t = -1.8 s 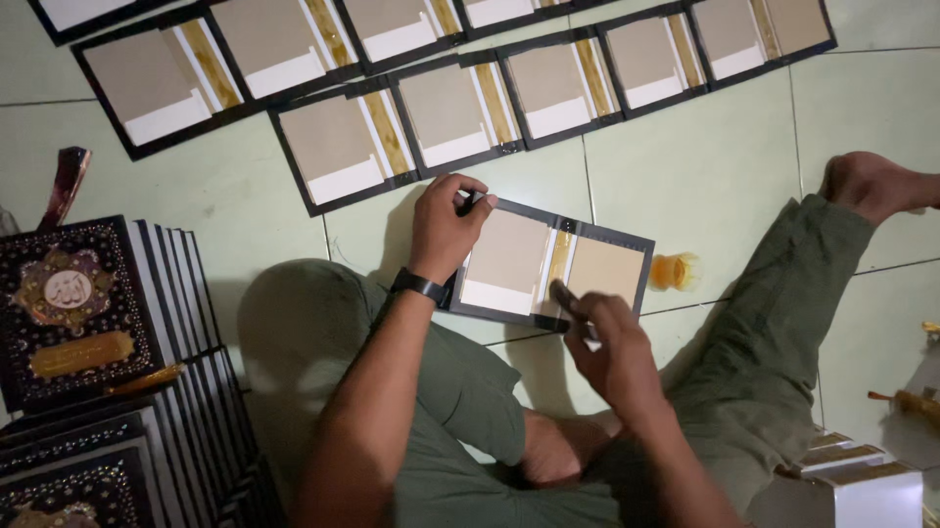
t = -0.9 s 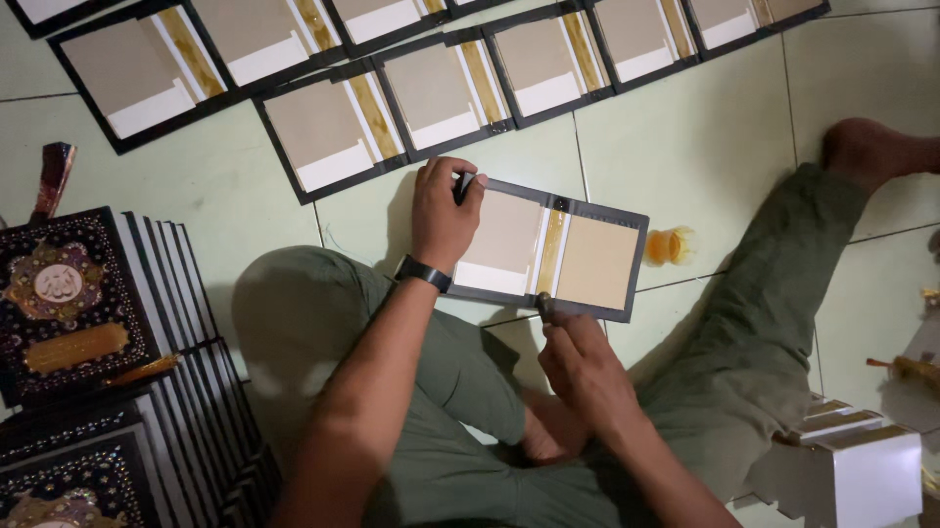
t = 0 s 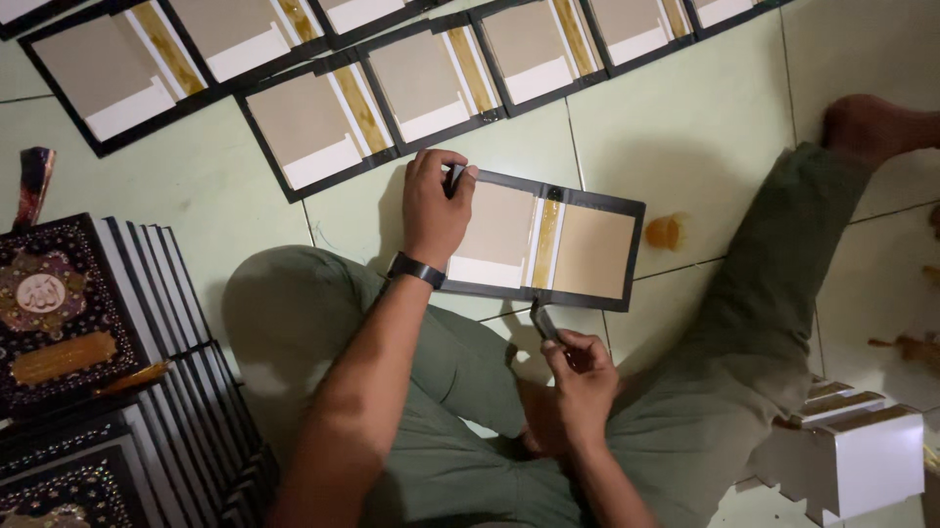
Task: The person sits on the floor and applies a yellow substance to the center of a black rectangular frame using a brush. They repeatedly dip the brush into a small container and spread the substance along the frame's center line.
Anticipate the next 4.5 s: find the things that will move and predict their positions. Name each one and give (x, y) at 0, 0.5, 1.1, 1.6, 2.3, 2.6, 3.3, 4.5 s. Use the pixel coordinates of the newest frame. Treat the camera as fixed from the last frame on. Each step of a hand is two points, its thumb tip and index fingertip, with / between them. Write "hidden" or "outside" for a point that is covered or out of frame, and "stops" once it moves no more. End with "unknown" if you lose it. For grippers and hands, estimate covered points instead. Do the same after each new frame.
black glue brush: (546, 326) (548, 309) (555, 305) (560, 288) (646, 245) (623, 260) (717, 237) (712, 240)
left hand: (470, 168)/(464, 166) (468, 168)/(464, 167) (469, 167)/(465, 165) (474, 170)/(463, 165) (474, 166)/(466, 166) (471, 165)/(460, 158) (668, 242)/(699, 206) (683, 246)/(699, 206)
right hand: (550, 345)/(559, 340) (562, 334)/(569, 330) (570, 326)/(567, 330) (578, 297)/(579, 307) (669, 276)/(677, 272) (638, 283)/(643, 271) (718, 243)/(731, 225) (720, 245)/(721, 236)

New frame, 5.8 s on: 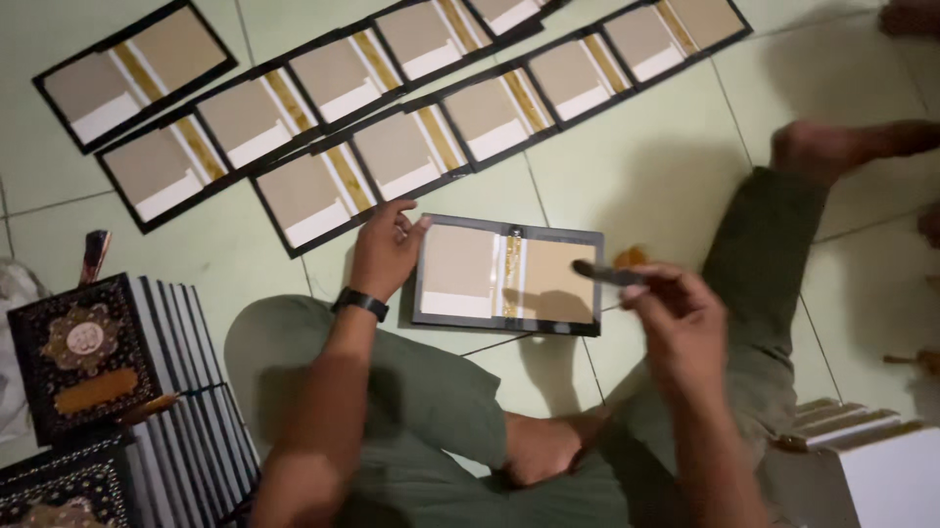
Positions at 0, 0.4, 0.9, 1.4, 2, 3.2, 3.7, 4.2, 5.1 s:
black glue brush: (608, 274) (538, 281) (529, 295) (527, 277) (520, 281) (523, 331) (523, 321) (528, 325) (524, 369)
left hand: (426, 221)/(413, 207) (434, 227)/(429, 213) stops
right hand: (626, 291)/(641, 272) (551, 294)/(549, 282) (544, 313)/(531, 305) (541, 294)/(529, 288) (538, 294)/(523, 291) (536, 356)/(523, 347) (536, 341)/(527, 331) (533, 348)/(541, 343) (532, 395)/(537, 395)

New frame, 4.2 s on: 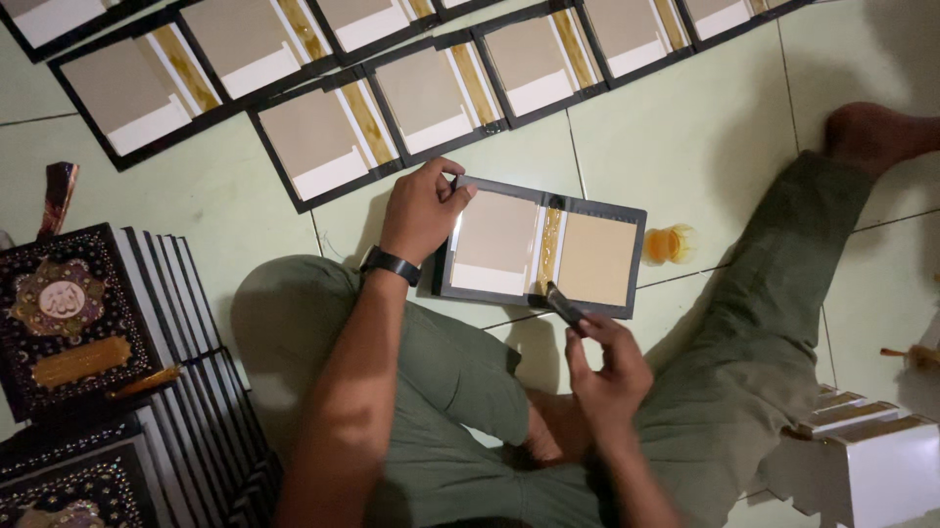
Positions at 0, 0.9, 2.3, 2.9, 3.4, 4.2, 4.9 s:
black glue brush: (567, 308) (550, 349) (596, 294) (572, 248) (744, 219) (700, 240) (776, 254)
right hand: (571, 333)/(582, 329) (556, 375)/(562, 377) (614, 315)/(621, 305) (580, 263)/(585, 243) (771, 251)/(784, 235) (711, 242)/(717, 235) (796, 271)/(797, 261)

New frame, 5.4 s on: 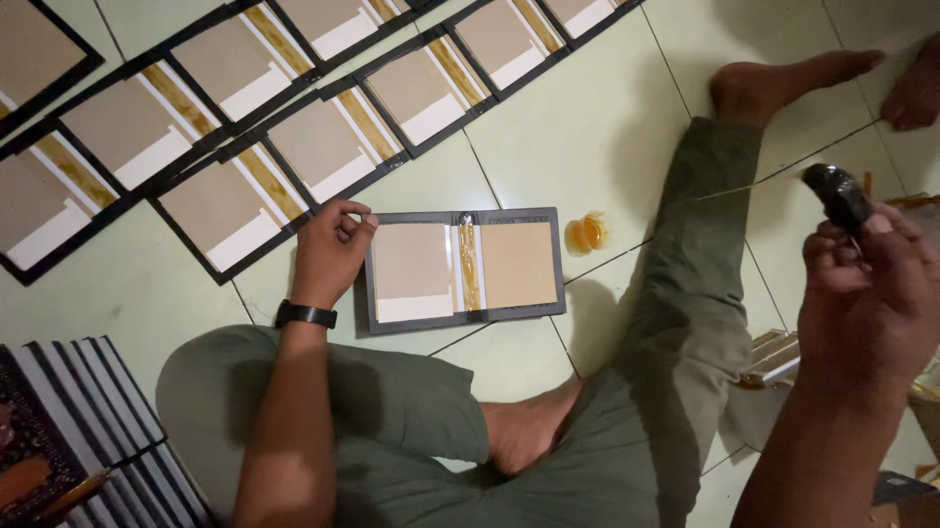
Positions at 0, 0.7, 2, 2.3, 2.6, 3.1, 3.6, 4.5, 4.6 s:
black glue brush: (842, 201) (673, 237) hidden (794, 222) (624, 239) (553, 248) (535, 247) (494, 244) (493, 241)
right hand: (872, 229)/(874, 223) (694, 249)/(695, 245) outside (837, 276)/(826, 256) (658, 255)/(653, 262) (579, 254)/(571, 261) (561, 252)/(554, 260) (517, 246)/(521, 240) (515, 244)/(520, 236)

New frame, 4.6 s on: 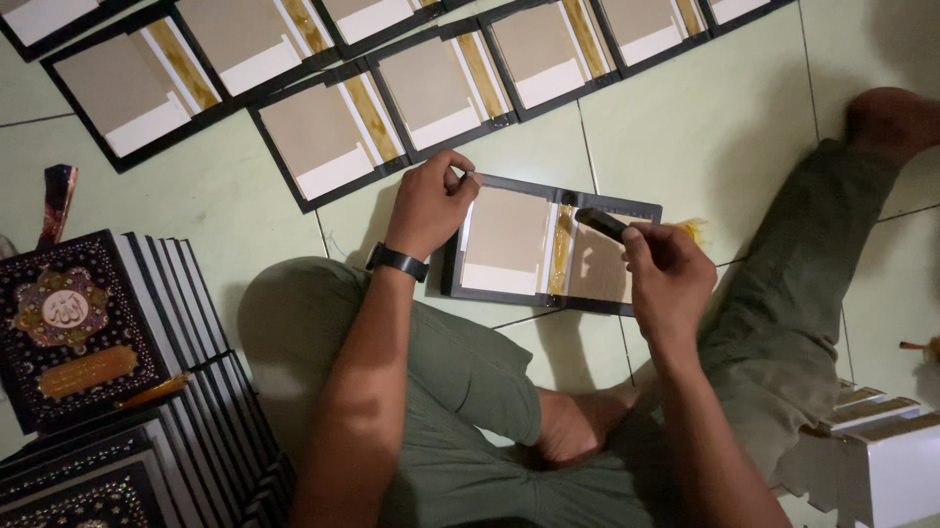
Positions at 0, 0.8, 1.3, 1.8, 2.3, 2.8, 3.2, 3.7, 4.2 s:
black glue brush: (605, 226) (579, 254) (586, 287) (569, 274) (573, 283) (583, 268) (580, 271) (716, 304) (583, 295)
right hand: (630, 234)/(637, 226) (597, 273)/(595, 263) (602, 300)/(599, 292) (588, 296)/(585, 289) (592, 296)/(590, 290) (603, 284)/(603, 278) (601, 289)/(603, 283) (745, 328)/(764, 322) (610, 311)/(609, 304)

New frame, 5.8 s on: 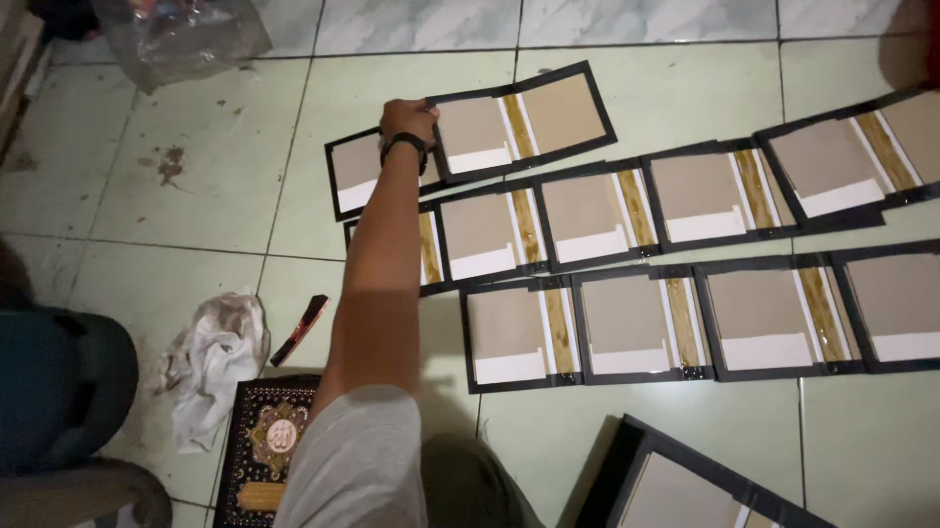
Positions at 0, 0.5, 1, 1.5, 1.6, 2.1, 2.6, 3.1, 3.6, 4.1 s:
left hand: (431, 112)/(427, 103) (422, 119)/(417, 116) (507, 179)/(515, 161) outside outside outside outside outside outside outside

